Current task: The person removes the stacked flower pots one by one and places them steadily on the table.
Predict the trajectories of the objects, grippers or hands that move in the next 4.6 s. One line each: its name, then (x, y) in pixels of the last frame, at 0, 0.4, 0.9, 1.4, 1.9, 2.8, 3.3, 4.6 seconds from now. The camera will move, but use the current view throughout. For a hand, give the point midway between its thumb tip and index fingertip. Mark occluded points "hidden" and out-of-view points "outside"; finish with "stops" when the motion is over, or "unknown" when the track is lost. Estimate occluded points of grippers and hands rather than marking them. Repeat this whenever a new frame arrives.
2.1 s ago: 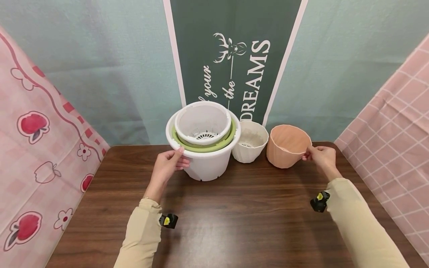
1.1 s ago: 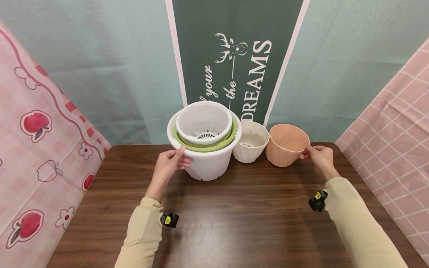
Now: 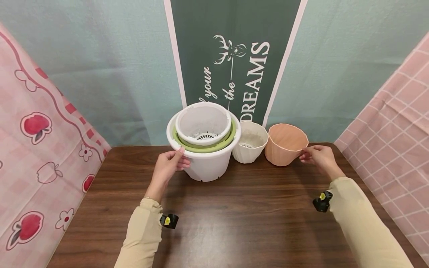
right hand: (310, 150) (310, 148) (307, 144) (300, 141) (292, 137) (271, 133) (257, 132) (235, 130)

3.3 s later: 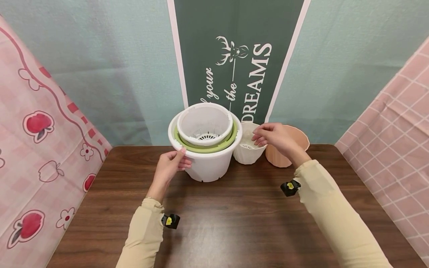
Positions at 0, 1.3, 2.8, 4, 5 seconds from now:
right hand: (259, 133) (236, 130) (232, 129) stops

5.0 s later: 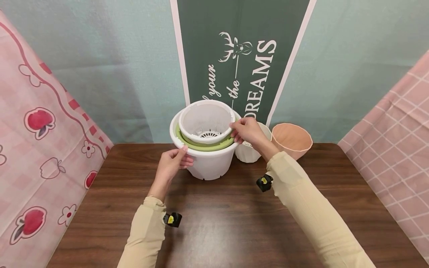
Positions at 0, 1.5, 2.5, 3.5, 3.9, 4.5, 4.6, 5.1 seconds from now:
medium white flower pot: (207, 125) (207, 124) (207, 122) (208, 115) (208, 113) (209, 110) stops
right hand: (235, 127) (235, 127) (236, 122) (238, 113) (240, 110) (241, 107) (241, 106) (241, 102)

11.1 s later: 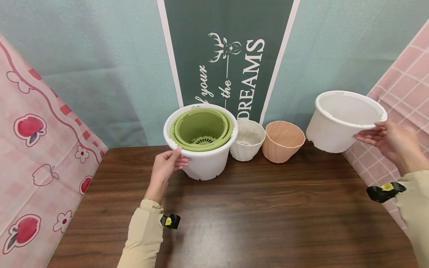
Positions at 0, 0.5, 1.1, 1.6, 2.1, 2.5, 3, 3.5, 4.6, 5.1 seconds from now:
medium white flower pot: (343, 121) (336, 130) (329, 139) (326, 141) (324, 143) (323, 142) stops
right hand: (380, 121) (371, 131) (359, 144) (353, 148) (350, 149) (348, 149) (346, 147) (345, 148) (340, 148) (332, 144)

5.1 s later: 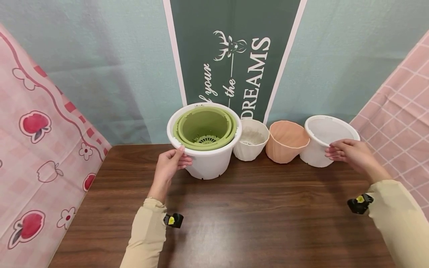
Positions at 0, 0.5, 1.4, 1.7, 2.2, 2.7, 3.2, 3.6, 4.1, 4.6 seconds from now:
right hand: (338, 145) (328, 140) (303, 135) (293, 134) (280, 132) (266, 128) (256, 126) (246, 124) (237, 122) (237, 122)

